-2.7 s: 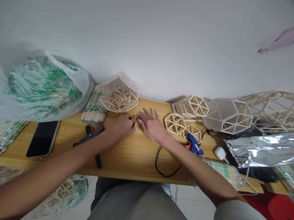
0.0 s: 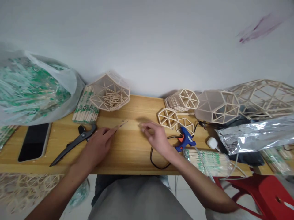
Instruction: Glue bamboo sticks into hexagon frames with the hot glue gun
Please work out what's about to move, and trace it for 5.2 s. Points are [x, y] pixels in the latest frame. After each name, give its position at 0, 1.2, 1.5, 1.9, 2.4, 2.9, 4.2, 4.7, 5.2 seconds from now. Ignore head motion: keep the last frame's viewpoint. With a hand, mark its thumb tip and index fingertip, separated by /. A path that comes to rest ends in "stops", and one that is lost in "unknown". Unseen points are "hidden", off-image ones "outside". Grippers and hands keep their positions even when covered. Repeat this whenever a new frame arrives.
small black-handled scissors: [116, 128] [114, 143] [114, 143] [114, 142] [115, 141] [101, 143] [114, 127] [113, 134] [114, 131]
left hand: [111, 135]/[119, 127] [113, 147]/[116, 141] [113, 148]/[117, 142] [113, 148]/[116, 141] [114, 148]/[117, 140] [104, 148]/[103, 136] [109, 136]/[119, 128] [108, 138]/[119, 131] [109, 137]/[119, 130]
right hand: [143, 128]/[139, 126] [128, 113]/[137, 102] [129, 114]/[130, 104] [140, 112]/[142, 102] [134, 129]/[129, 119] [116, 146]/[120, 127] [119, 139]/[121, 128] [119, 143]/[120, 131] [119, 141]/[120, 129]

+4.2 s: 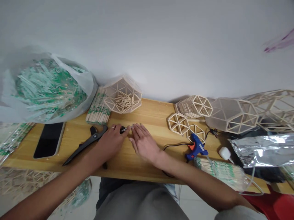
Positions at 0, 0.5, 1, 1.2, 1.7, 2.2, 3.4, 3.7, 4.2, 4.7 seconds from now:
small black-handled scissors: [124, 130] [123, 136] [124, 133] [125, 128] [122, 137] [121, 129] [124, 140] [137, 135] [137, 142] [139, 142]
left hand: [119, 138]/[128, 130] [118, 141]/[128, 134] [119, 139]/[128, 133] [119, 139]/[127, 133] [117, 140]/[127, 134] [115, 138]/[125, 132] [120, 145]/[129, 138] [134, 140]/[141, 134] [130, 153]/[141, 147] [135, 146]/[144, 139]
right hand: [129, 143]/[131, 131] [129, 147]/[130, 135] [130, 145]/[130, 133] [130, 144]/[131, 132] [129, 144]/[129, 132] [127, 143]/[127, 131] [132, 152]/[131, 138] [143, 146]/[142, 134] [144, 162]/[143, 149] [144, 157]/[145, 140]

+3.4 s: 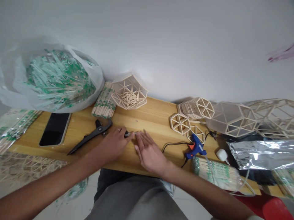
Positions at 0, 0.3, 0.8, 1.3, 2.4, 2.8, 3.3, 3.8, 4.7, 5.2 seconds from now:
small black-handled scissors: [127, 134] [140, 131] [139, 138] [141, 138] [146, 132] [147, 129] [145, 143] [145, 149] [145, 137] [138, 145]
left hand: [123, 139]/[132, 134] [137, 136]/[144, 130] [132, 148]/[143, 143] [138, 141]/[146, 135] [144, 136]/[149, 132] [146, 133]/[150, 129] [141, 148]/[149, 142] [143, 149]/[150, 143] [141, 141]/[149, 136] [131, 151]/[143, 144]
right hand: [135, 146]/[134, 134] [145, 142]/[145, 131] [146, 157]/[146, 144] [146, 152]/[147, 136] [149, 146]/[150, 132] [151, 142]/[152, 129] [154, 158]/[151, 143] [152, 159]/[151, 143] [154, 151]/[151, 137] [151, 162]/[145, 146]

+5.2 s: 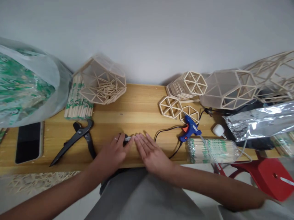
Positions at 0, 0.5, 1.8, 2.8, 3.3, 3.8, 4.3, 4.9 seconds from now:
small black-handled scissors: [127, 139] [127, 127] [132, 129] [93, 128] [96, 145] [73, 151] [69, 150] [76, 139]
left hand: [120, 147]/[133, 137] [122, 140]/[132, 130] [127, 133]/[136, 125] [96, 134]/[96, 120] [96, 151]/[97, 140] [76, 159]/[74, 146] [70, 154]/[70, 143] [80, 146]/[78, 135]
right hand: [142, 153]/[134, 139] [138, 145]/[133, 131] [139, 139]/[135, 125] [129, 124]/[129, 109] [121, 149]/[116, 137] [123, 132]/[126, 116] [115, 133]/[115, 118] [109, 137]/[109, 122]

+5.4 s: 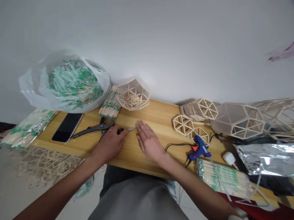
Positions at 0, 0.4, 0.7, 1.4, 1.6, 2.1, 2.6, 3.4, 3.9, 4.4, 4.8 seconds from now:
small black-handled scissors: [123, 131] [126, 119] [127, 123] [129, 124] [131, 121] [131, 127] [123, 132] [130, 124] stops
left hand: [122, 136]/[128, 129] [123, 127]/[131, 120] [123, 129]/[132, 123] [128, 128]/[135, 120] [128, 126]/[135, 119] [127, 130]/[135, 123] [124, 136]/[128, 129] [127, 130]/[135, 123] stops
right hand: [139, 135]/[137, 125] [132, 133]/[131, 122] [132, 137]/[131, 127] [134, 135]/[134, 124] [134, 133]/[135, 123] [144, 140]/[143, 128] [138, 131]/[138, 120] [142, 133]/[141, 123] [143, 131]/[140, 121] stops

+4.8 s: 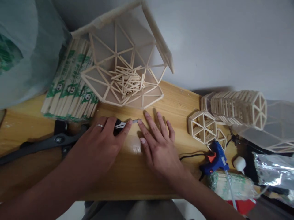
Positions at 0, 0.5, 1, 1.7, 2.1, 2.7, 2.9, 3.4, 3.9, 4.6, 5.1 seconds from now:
small black-handled scissors: [121, 125] [121, 113] [128, 136] [149, 117] [150, 128] [171, 139] [173, 156] [161, 144] [172, 142] [167, 161] [159, 142]
left hand: [113, 138]/[130, 122] [116, 124]/[129, 110] [126, 147]/[137, 134] [148, 133]/[155, 121] [151, 150]/[159, 135] [171, 157]/[176, 144] [171, 157]/[177, 146] [162, 156]/[167, 142] [172, 149]/[177, 137] [163, 153]/[170, 141] [160, 145]/[165, 131]
right hand: [143, 138]/[137, 121] [139, 135]/[138, 116] [161, 153]/[164, 133] [169, 160]/[173, 140] [174, 166]/[182, 145] [180, 175]/[200, 158] [180, 176]/[202, 160] unknown

